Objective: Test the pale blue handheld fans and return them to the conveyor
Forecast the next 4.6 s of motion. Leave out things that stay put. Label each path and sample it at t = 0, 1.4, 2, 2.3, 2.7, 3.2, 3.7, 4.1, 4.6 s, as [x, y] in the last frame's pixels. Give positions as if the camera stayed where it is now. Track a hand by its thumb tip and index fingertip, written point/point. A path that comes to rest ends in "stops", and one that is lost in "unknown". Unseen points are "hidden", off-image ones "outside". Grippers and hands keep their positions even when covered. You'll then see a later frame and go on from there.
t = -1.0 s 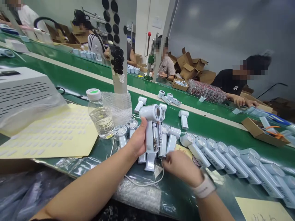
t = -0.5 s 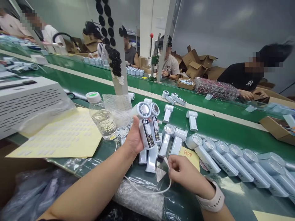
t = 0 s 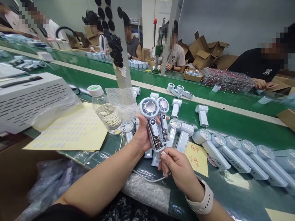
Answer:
pale blue handheld fan: [153, 122] [150, 124] [166, 123] [167, 125] [166, 124] [168, 126] [168, 127] [168, 129] [170, 133]
pale blue handheld fan: [163, 119] [162, 118] [197, 131] [197, 133] [196, 134] [193, 135] [194, 135] [192, 137] [198, 143]
white charging cable: [148, 180] [156, 182] [155, 174] stops
left hand: [138, 113]/[157, 124] [136, 114]/[158, 119] [172, 131]/[171, 123] [176, 139]/[171, 129] [173, 131]/[170, 124] [176, 133]/[172, 130] [174, 135]/[173, 132] [174, 128]/[168, 125] [178, 140]/[175, 131]
right hand: [160, 154]/[159, 163] [177, 146]/[173, 159] [193, 138]/[187, 135] [192, 141]/[188, 137] [193, 139]/[188, 138] [190, 140]/[186, 139] [192, 140]/[187, 139] [201, 134]/[186, 136] [203, 137]/[192, 139]

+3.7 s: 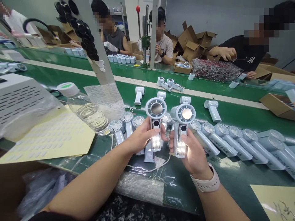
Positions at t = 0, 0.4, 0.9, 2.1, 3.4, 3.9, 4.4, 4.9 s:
pale blue handheld fan: [156, 123] [156, 125] [157, 129] [161, 149] hidden hidden hidden hidden
pale blue handheld fan: [182, 128] [179, 130] [186, 135] [195, 152] hidden hidden hidden hidden
pale blue handheld fan: [185, 100] [185, 100] [185, 100] [185, 100] [185, 100] [185, 100] [202, 98] [143, 120]
pale blue handheld fan: [212, 110] [212, 110] [212, 110] [212, 110] [212, 110] [212, 110] [215, 91] [157, 114]
left hand: [161, 130]/[162, 127] [161, 123]/[156, 120] [164, 135]/[163, 126] [167, 153]/[172, 138] [165, 130]/[161, 109] [167, 127]/[166, 117] [163, 142]/[170, 132] [147, 121]/[161, 113]
right hand: [180, 133]/[176, 133] [188, 126]/[175, 130] [190, 129]/[180, 132] [172, 160]/[186, 135] [292, 162]/outside [291, 140]/outside [200, 111]/[202, 109] [154, 139]/[162, 127]

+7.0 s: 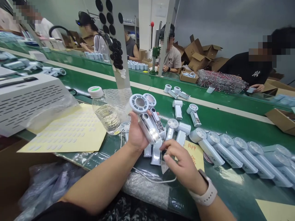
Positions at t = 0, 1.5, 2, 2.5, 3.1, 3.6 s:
pale blue handheld fan: [144, 117] hidden hidden [142, 138] [184, 147] [193, 147]
pale blue handheld fan: [154, 113] hidden hidden [168, 130] [192, 153] [195, 157]
white charging cable: [156, 182] [122, 161] stops
pale pink wiping cloth: hidden hidden hidden [197, 120] [199, 138] [214, 139]
right hand: [166, 158]/[169, 167] [141, 139]/[136, 134] [142, 137]/[141, 138] [204, 125]/[204, 125] [189, 136]/[182, 126] [213, 135]/[192, 124]

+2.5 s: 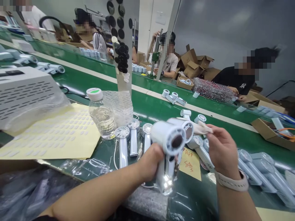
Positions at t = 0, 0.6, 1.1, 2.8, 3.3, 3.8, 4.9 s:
pale blue handheld fan: [167, 153] [178, 158] [177, 160] hidden [176, 155] [161, 133] [176, 139]
pale blue handheld fan: [183, 141] [188, 165] [188, 168] hidden [188, 154] [172, 132] [207, 162]
pale blue handheld fan: [186, 115] [186, 115] [186, 115] [186, 115] [201, 122] [218, 149] hidden
pale blue handheld fan: [201, 120] [201, 120] [201, 120] [201, 120] [212, 122] [233, 140] hidden
pale pink wiping cloth: [199, 128] [193, 147] [205, 149] [143, 131] stops
left hand: [158, 135]/[174, 155] [173, 144]/[179, 168] [175, 138]/[183, 167] unknown
right hand: [204, 132]/[203, 132] [192, 143]/[183, 133] [215, 144]/[193, 131] [160, 109]/[160, 115] [199, 125]/[204, 129] [226, 159]/[227, 152] [203, 169]/[198, 162]

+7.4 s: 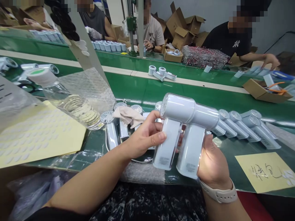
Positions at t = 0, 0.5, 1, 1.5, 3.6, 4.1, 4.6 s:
pale blue handheld fan: [172, 127] [162, 124] [162, 122] [167, 122] [144, 189] [223, 179] [283, 172]
pale blue handheld fan: [196, 136] [188, 130] [190, 137] [197, 138] hidden hidden hidden
left hand: [168, 135]/[170, 118] [169, 134]/[174, 129] [161, 119]/[175, 121] [164, 128]/[171, 119] outside/[160, 158] [62, 134]/[68, 134] [61, 126]/[55, 134]
right hand: [207, 130]/[184, 127] [193, 130]/[185, 127] [199, 143]/[188, 132] [204, 129]/[192, 134] unknown

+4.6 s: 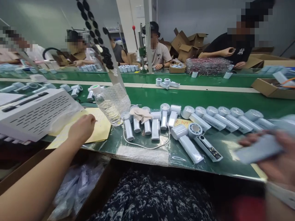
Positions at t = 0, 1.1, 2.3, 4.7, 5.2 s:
pale blue handheld fan: [267, 147] [169, 157] [187, 147] hidden hidden
pale blue handheld fan: [186, 142] [186, 142] hidden [186, 140] [158, 138]
pale blue handheld fan: [204, 141] [204, 141] [204, 141] [198, 132] [142, 148]
white charging cable: [148, 148] [148, 148] [148, 148] [148, 148] [155, 147]
left hand: [98, 119]/[95, 123] [159, 144]/[154, 146] [143, 89]/[139, 91] [134, 146]/[137, 146] [131, 137]/[148, 148]
right hand: [255, 134]/[244, 133] [158, 171]/[174, 135] [186, 150]/[186, 135] [189, 147]/[193, 142] [154, 155]/[149, 142]

